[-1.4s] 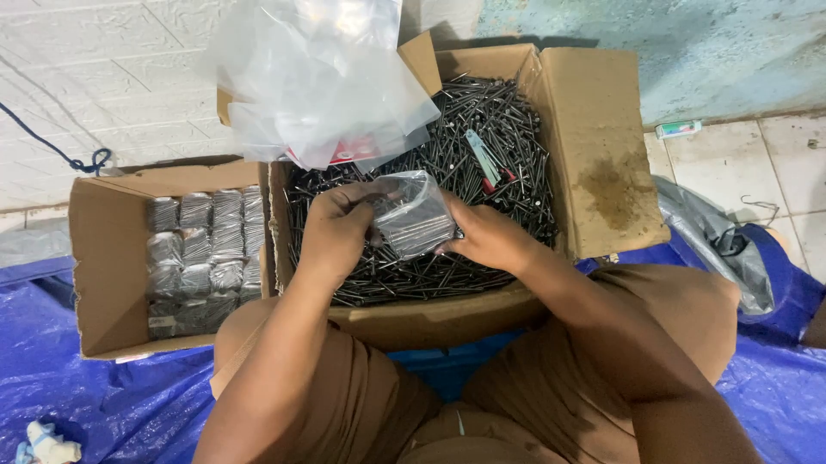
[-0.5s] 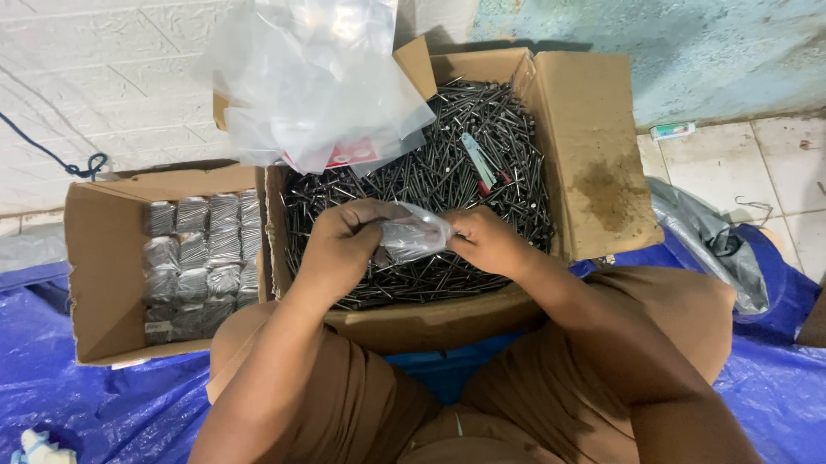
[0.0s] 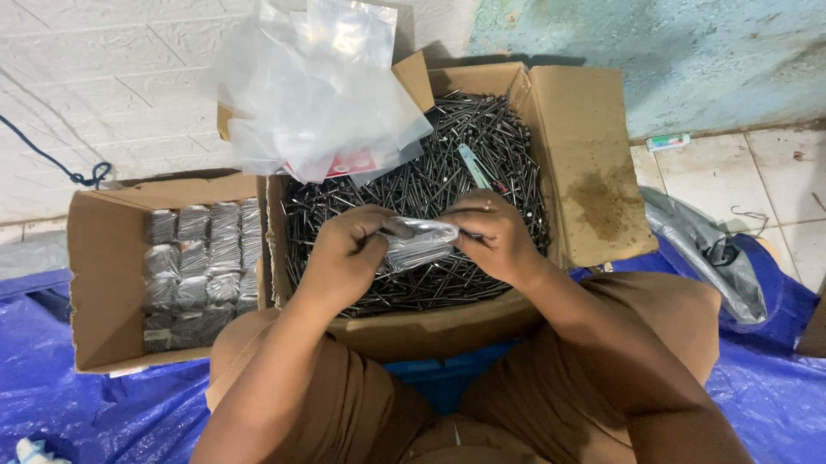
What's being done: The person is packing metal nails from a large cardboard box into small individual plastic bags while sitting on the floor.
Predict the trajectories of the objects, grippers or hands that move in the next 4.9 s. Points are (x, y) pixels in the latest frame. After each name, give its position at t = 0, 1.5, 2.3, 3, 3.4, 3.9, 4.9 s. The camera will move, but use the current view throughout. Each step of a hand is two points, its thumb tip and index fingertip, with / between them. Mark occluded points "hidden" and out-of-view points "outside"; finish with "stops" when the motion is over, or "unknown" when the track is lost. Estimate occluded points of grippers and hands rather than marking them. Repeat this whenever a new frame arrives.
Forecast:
small clear plastic bag of nails: (418, 244) (442, 276) (443, 259) (424, 243) stops
left hand: (376, 235)/(406, 234) (442, 307)/(424, 307) (429, 271)/(424, 278) (395, 234)/(386, 228) (388, 223)/(393, 230) (382, 222)/(393, 218) (395, 241)/(399, 222)
right hand: (445, 228)/(437, 222) (469, 302)/(473, 252) (462, 269)/(452, 213) (460, 224)/(454, 226) (461, 222)/(464, 227) (457, 228)/(454, 219) (462, 244)/(452, 222)

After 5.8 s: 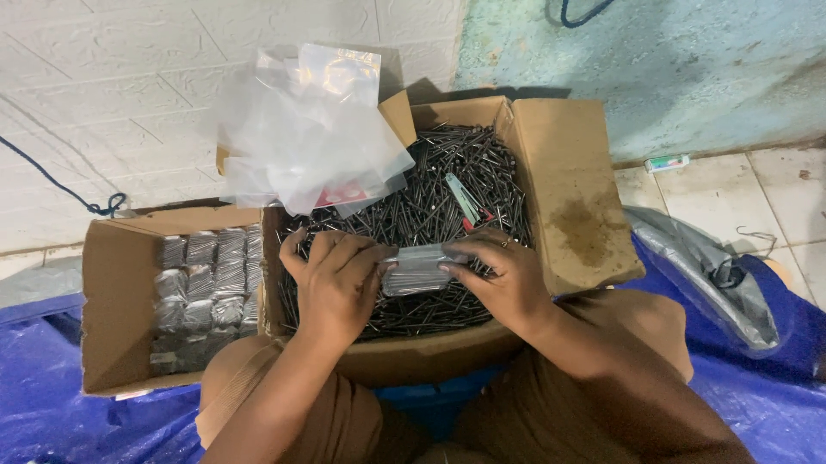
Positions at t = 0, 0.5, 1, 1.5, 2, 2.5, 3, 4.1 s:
left hand: (386, 248)/(388, 247) (394, 258)/(389, 263) (383, 245)/(384, 261) (380, 255)/(396, 255) (394, 266)/(395, 261) (395, 267)/(400, 266) (384, 253)/(396, 258) (403, 284)/(414, 262)
right hand: (448, 263)/(448, 246) (449, 256)/(446, 252) (444, 254)/(445, 243) (462, 249)/(451, 260) (437, 274)/(441, 261) (439, 259)/(436, 256) (436, 282)/(436, 262) (440, 267)/(427, 256)

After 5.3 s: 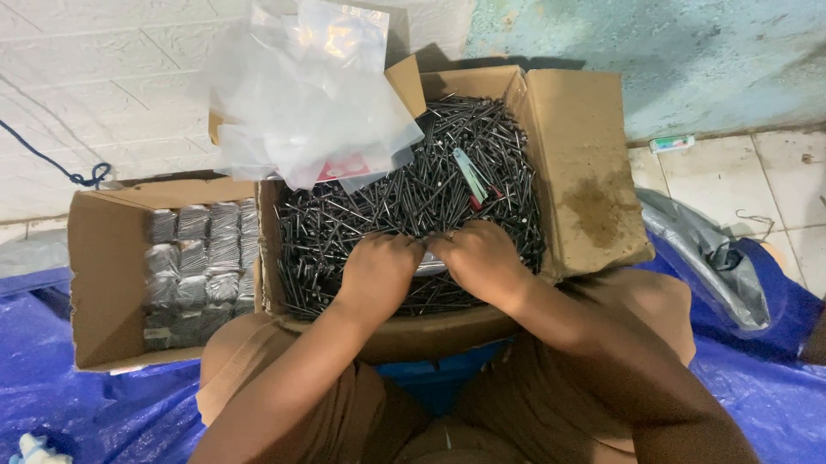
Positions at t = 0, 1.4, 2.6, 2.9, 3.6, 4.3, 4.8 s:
left hand: (403, 253)/(415, 250) (406, 249)/(412, 253) (405, 236)/(414, 234) (414, 249)/(416, 239) (410, 248)/(424, 228) (412, 234)/(412, 238) (406, 245)/(411, 243)
right hand: (443, 245)/(435, 246) (447, 253)/(442, 249) (436, 246)/(437, 239) (435, 243)/(438, 241) (455, 230)/(424, 254) (443, 248)/(436, 229) (428, 246)/(429, 240)

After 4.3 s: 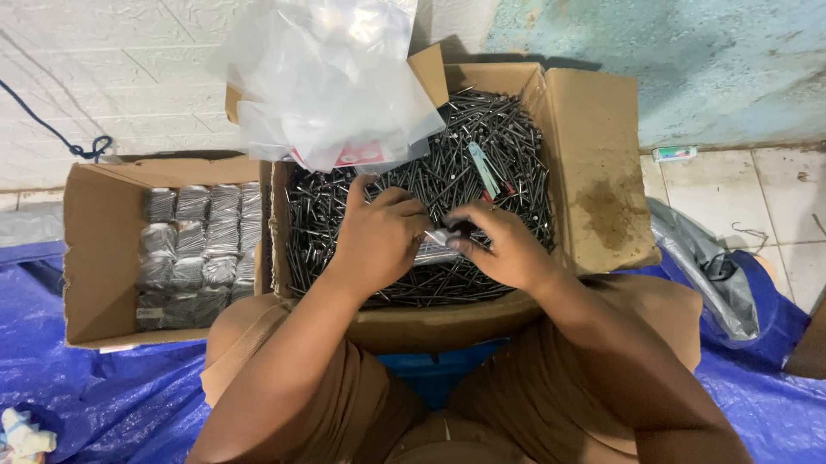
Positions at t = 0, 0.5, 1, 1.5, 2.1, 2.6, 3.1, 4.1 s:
left hand: (423, 226)/(423, 231) (416, 238)/(421, 236) (407, 240)/(415, 230) (433, 242)/(431, 230) (435, 248)/(441, 189) (431, 246)/(424, 224) (423, 242)/(414, 243) (419, 241)/(418, 246)
right hand: (453, 242)/(447, 222) (438, 239)/(439, 233) (440, 248)/(434, 242) (438, 245)/(434, 253) (444, 233)/(430, 236) (433, 242)/(437, 233) (439, 236)/(440, 246) (436, 249)/(440, 243)

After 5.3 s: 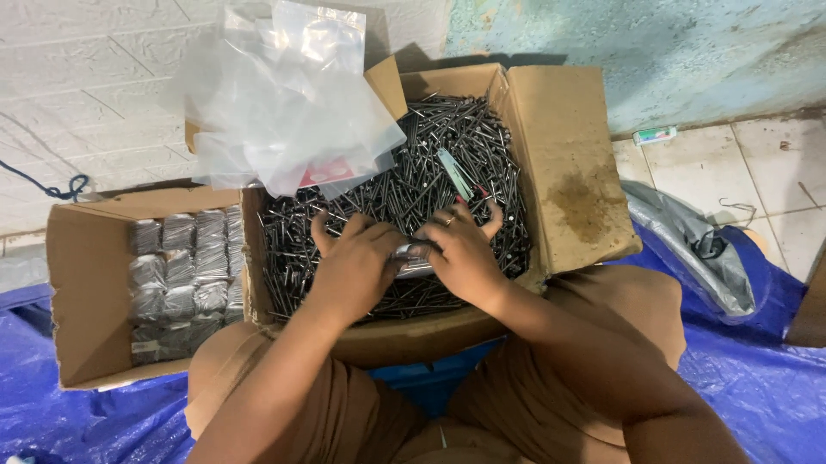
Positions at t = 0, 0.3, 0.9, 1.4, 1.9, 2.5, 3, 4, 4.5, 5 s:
light green and red stapler: (457, 177) (457, 177) (448, 169) (452, 168) (442, 215) (432, 247) (426, 247) (435, 241) stops
left hand: (396, 266)/(399, 247) (399, 248)/(402, 240) (404, 250)/(406, 246) (406, 246)/(407, 245) (405, 246)/(406, 245) (408, 250)/(403, 243) stops
right hand: (409, 247)/(419, 243) (411, 244)/(422, 241) (446, 190)/(458, 165) (452, 187)/(465, 166) (445, 234)/(443, 209) (433, 262)/(437, 233) (429, 258)/(431, 234) (430, 242)/(429, 231) stops

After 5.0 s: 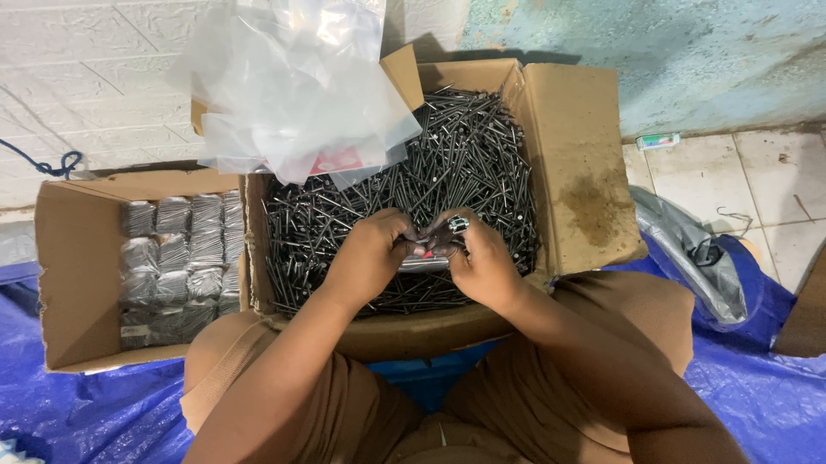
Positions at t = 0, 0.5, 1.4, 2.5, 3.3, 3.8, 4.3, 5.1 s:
small clear plastic bag of nails: (422, 258) (425, 253) (429, 242) (442, 244) (436, 238) (436, 228) (438, 245) (509, 217)
light green and red stapler: (445, 235) (470, 211) (513, 204) (513, 204) (513, 204) (513, 204) (513, 204) hidden
left hand: (414, 247)/(411, 241) (415, 243)/(410, 236) (418, 221)/(421, 222) (413, 211)/(413, 220) (437, 263)/(423, 201) (432, 250)/(417, 190) (440, 280)/(418, 208) (469, 260)/(511, 145)
right hand: (439, 238)/(437, 227) (453, 227)/(458, 194) (430, 236)/(429, 203) (450, 215)/(441, 231) (428, 263)/(435, 189) (426, 266)/(440, 184) (430, 289)/(432, 202) (494, 286)/(532, 172)

